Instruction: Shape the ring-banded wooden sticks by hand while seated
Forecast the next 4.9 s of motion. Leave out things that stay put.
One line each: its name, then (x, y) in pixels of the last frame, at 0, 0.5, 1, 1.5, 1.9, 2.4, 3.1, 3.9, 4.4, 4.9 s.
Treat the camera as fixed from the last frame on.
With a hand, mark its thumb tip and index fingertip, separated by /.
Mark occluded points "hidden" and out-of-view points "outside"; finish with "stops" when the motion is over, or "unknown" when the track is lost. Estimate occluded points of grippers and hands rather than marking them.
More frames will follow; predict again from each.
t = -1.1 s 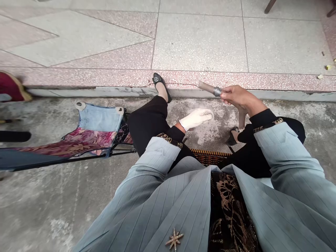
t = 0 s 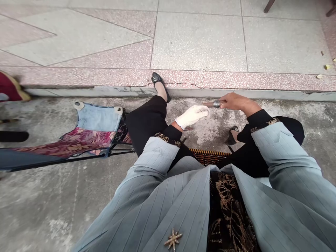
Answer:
bent wooden stick with wire coil: (218, 104) (218, 104) (217, 107) (220, 88) (217, 105) (223, 84) (218, 117) (218, 118) (219, 92) (217, 114)
right hand: (221, 107)/(221, 108) (219, 108)/(212, 106) (220, 110)/(219, 110) (219, 93)/(216, 94) (220, 109)/(219, 108) (222, 89)/(217, 90) (219, 119)/(219, 116) (223, 120)/(221, 120) (218, 97)/(213, 94) (221, 117)/(221, 116)

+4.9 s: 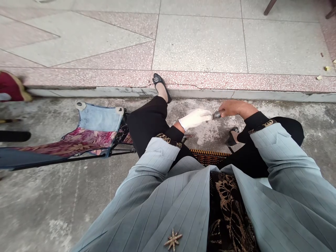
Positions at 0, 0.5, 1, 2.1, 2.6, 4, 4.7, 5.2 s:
bent wooden stick with wire coil: (217, 115) (221, 90) (219, 125) (219, 124) (220, 94) (219, 123) (219, 97) (219, 125)
right hand: (221, 117)/(222, 117) (219, 95)/(218, 96) (224, 127)/(223, 126) (224, 126)/(223, 126) (216, 97)/(217, 98) (222, 126)/(223, 124) (217, 100)/(216, 100) (223, 126)/(223, 126)

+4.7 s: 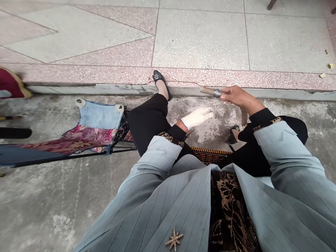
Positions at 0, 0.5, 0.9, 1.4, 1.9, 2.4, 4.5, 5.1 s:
bent wooden stick with wire coil: (220, 94) (220, 123) (221, 91) (218, 113) (219, 93) (218, 112) (220, 95) (218, 107)
right hand: (218, 98)/(218, 97) (224, 124)/(224, 124) (220, 95)/(219, 96) (222, 116)/(223, 115) (219, 94)/(216, 96) (220, 116)/(221, 115) (220, 99)/(220, 97) (221, 112)/(215, 110)

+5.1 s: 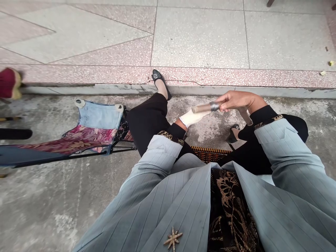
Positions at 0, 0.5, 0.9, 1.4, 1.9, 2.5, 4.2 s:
bent wooden stick with wire coil: (217, 106) (220, 98) (219, 120) (219, 92) (219, 122) (218, 95) (217, 107)
left hand: (211, 109)/(211, 112) (213, 116)/(212, 118) (207, 109)/(207, 112) (212, 113)/(210, 117) (212, 120)/(211, 120) (213, 115)/(211, 116) unknown
right hand: (221, 110)/(214, 109) (223, 101)/(222, 99) (225, 123)/(218, 122) (215, 94)/(213, 93) (224, 124)/(222, 124) (217, 100)/(218, 97) (221, 110)/(216, 110)

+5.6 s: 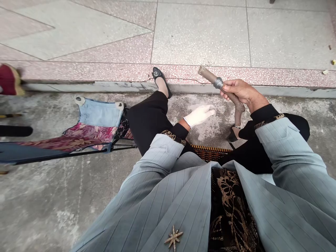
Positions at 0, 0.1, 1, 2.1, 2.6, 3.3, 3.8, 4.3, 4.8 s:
bent wooden stick with wire coil: (222, 85) (221, 86) (223, 83) (217, 98) (217, 107) (217, 99) (217, 107) (215, 97) (216, 110)
left hand: (214, 111)/(213, 114) (214, 112)/(214, 115) (212, 111)/(212, 114) (211, 109)/(209, 112) (211, 115)/(210, 115) (213, 116)/(212, 118) (211, 111)/(211, 113) (210, 109)/(209, 112) (211, 118)/(209, 117)
right hand: (218, 88)/(219, 91) (218, 89)/(218, 92) (221, 87)/(219, 90) (218, 102)/(216, 102) (221, 111)/(222, 110) (219, 103)/(219, 102) (220, 113)/(214, 111) (215, 99)/(215, 101) (218, 113)/(220, 113)

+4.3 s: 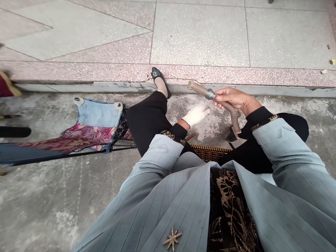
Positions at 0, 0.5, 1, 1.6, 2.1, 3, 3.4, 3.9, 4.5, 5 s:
bent wooden stick with wire coil: (215, 97) (215, 110) (217, 99) (216, 117) (216, 91) (224, 89) (218, 99) (222, 87) (217, 103) (217, 109)
left hand: (209, 109)/(209, 112) (211, 118)/(208, 117) (211, 110)/(210, 113) (211, 119)/(210, 120) (212, 111)/(210, 116) unknown
right hand: (214, 99)/(214, 101) (218, 113)/(219, 112) (218, 102)/(214, 102) (220, 118)/(221, 118) (215, 96)/(214, 98) (224, 95)/(220, 96) (222, 104)/(222, 103) (220, 91)/(218, 93) (219, 108)/(221, 107) (221, 114)/(215, 114)

